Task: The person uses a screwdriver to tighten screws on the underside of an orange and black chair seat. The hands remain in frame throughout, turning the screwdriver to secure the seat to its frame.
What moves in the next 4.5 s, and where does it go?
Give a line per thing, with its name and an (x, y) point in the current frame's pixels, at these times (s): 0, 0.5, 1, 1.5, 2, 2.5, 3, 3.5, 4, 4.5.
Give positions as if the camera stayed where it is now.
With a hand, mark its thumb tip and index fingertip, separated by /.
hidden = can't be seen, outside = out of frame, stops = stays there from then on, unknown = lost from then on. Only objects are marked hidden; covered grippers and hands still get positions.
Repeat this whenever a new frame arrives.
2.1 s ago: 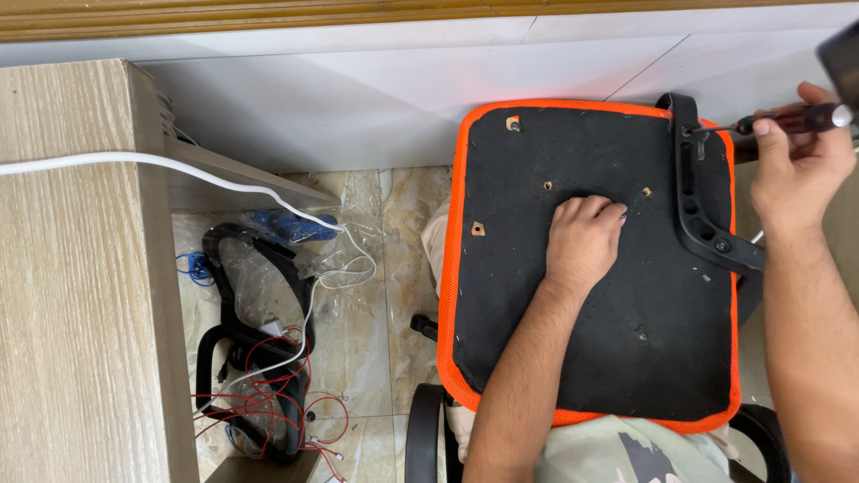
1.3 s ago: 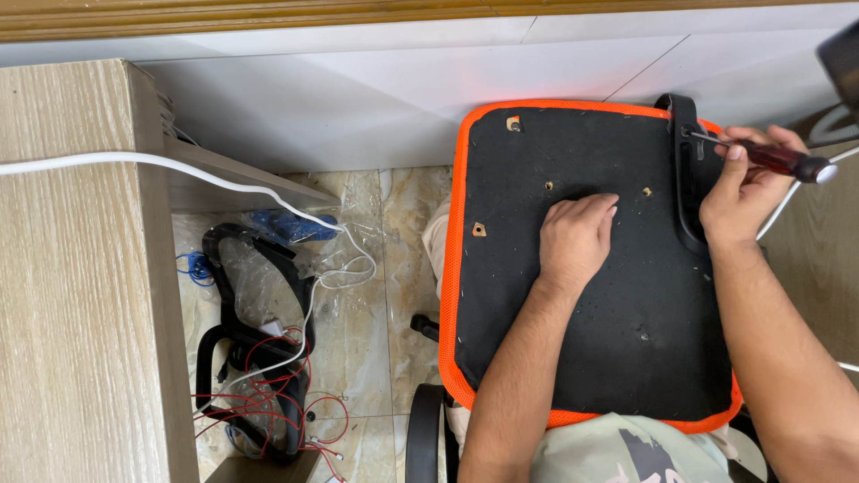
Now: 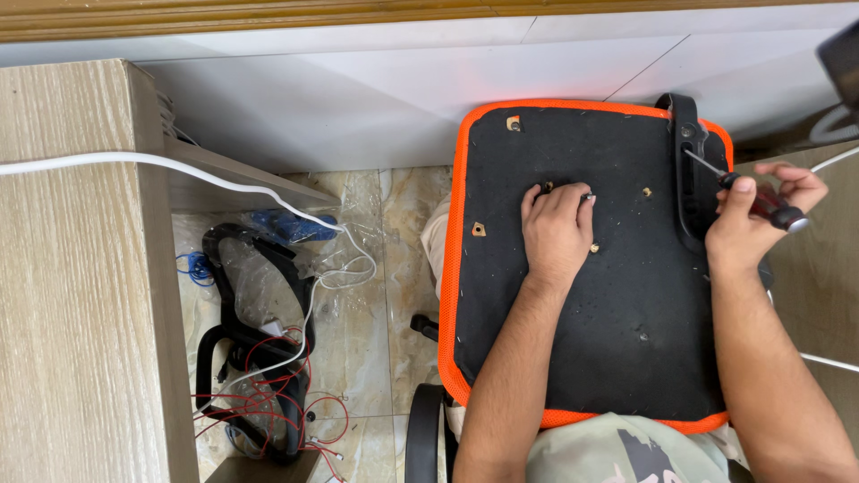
screwdriver with dark red handle: (749, 192) (732, 203) (741, 193) (701, 195) (704, 189) (696, 193) stops
small dark screw: (588, 197) (608, 212) (628, 226) (623, 226) hidden hidden hidden hidden hidden hidden
left hand: (590, 196)/(586, 188) (608, 217)/(612, 210) (612, 232)/(626, 212) (702, 254)/(732, 233) (742, 223)/(709, 201) (713, 231)/(689, 209) (707, 231)/(686, 203) (700, 230)/(694, 201) stops
right hand: (738, 183)/(776, 178) (713, 190)/(745, 184) (717, 190)/(762, 189) (682, 193)/(709, 189) (697, 194)/(717, 182) (683, 195)/(709, 185) (674, 196)/(696, 189) (676, 190)/(697, 187) (676, 193)/(701, 189) (673, 199)/(705, 195)

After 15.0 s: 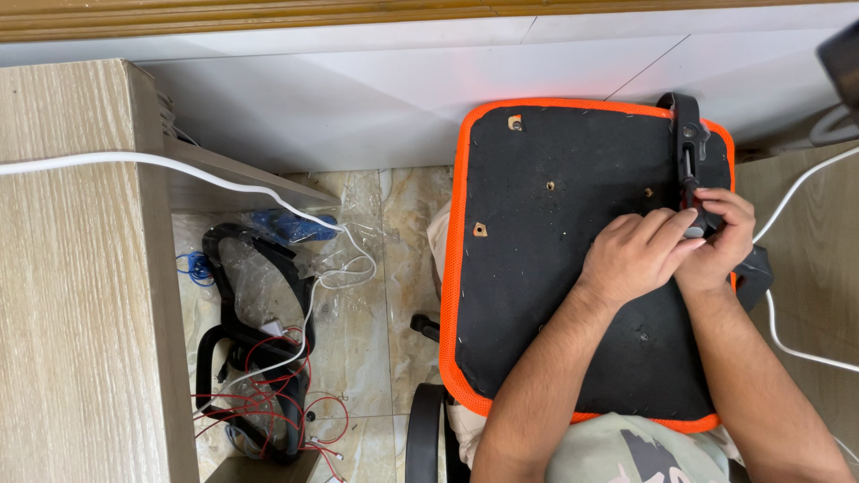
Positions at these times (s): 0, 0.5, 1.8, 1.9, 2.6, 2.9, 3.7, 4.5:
left hand: (701, 243)/(687, 213) (699, 242)/(687, 213) (701, 243)/(684, 213) (699, 243)/(688, 212) (698, 242)/(681, 214) (698, 241)/(670, 216) (674, 219)/(687, 193) (688, 236)/(680, 207)
right hand: (680, 201)/(712, 206) (681, 202)/(708, 202) (680, 201)/(705, 205) (679, 204)/(701, 201) (679, 202)/(699, 200) stops

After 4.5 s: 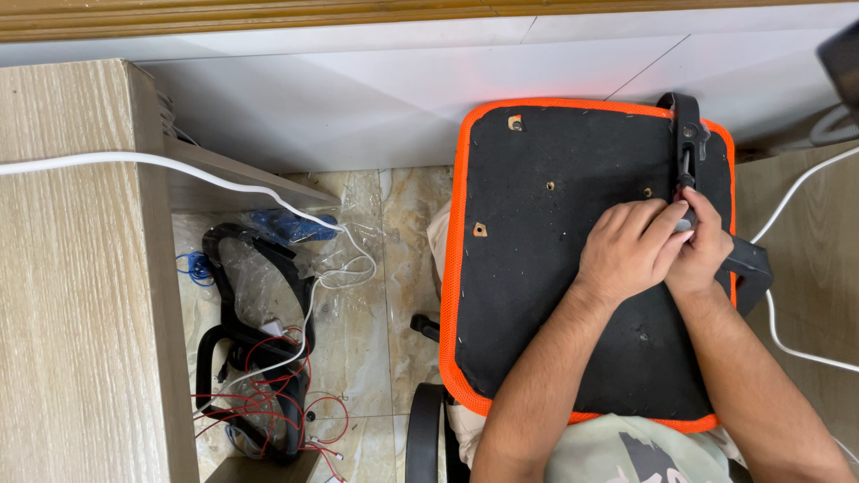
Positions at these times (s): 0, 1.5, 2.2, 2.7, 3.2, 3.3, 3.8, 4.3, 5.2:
right hand: (665, 210)/(691, 196) (667, 211)/(704, 202) (666, 214)/(708, 203) (669, 218)/(707, 203) (668, 218)/(700, 201) (668, 218)/(714, 205) (667, 212)/(704, 202) (666, 213)/(698, 200) (668, 216)/(714, 198)

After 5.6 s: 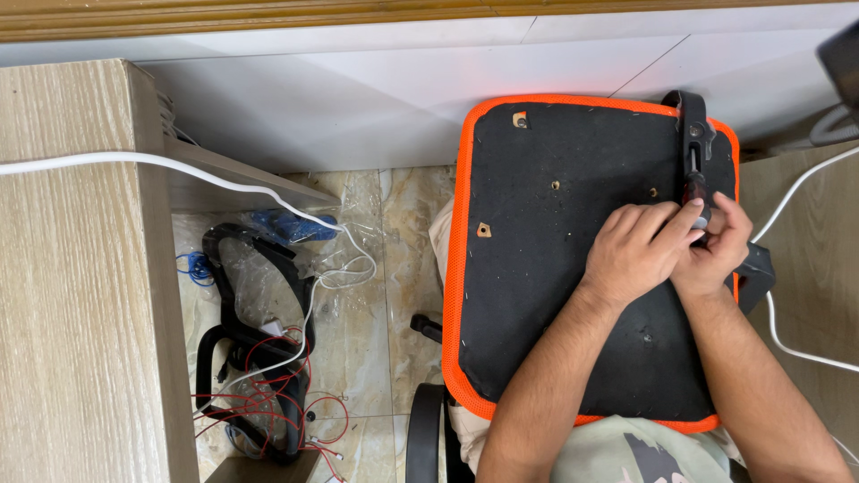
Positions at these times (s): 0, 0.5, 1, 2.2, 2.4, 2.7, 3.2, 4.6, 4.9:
right hand: (676, 216)/(720, 199) (673, 208)/(709, 205) (680, 204)/(704, 191) (686, 200)/(703, 199) (683, 202)/(705, 201) (684, 203)/(701, 199) (681, 205)/(699, 202) (677, 210)/(704, 204) (673, 207)/(706, 204)

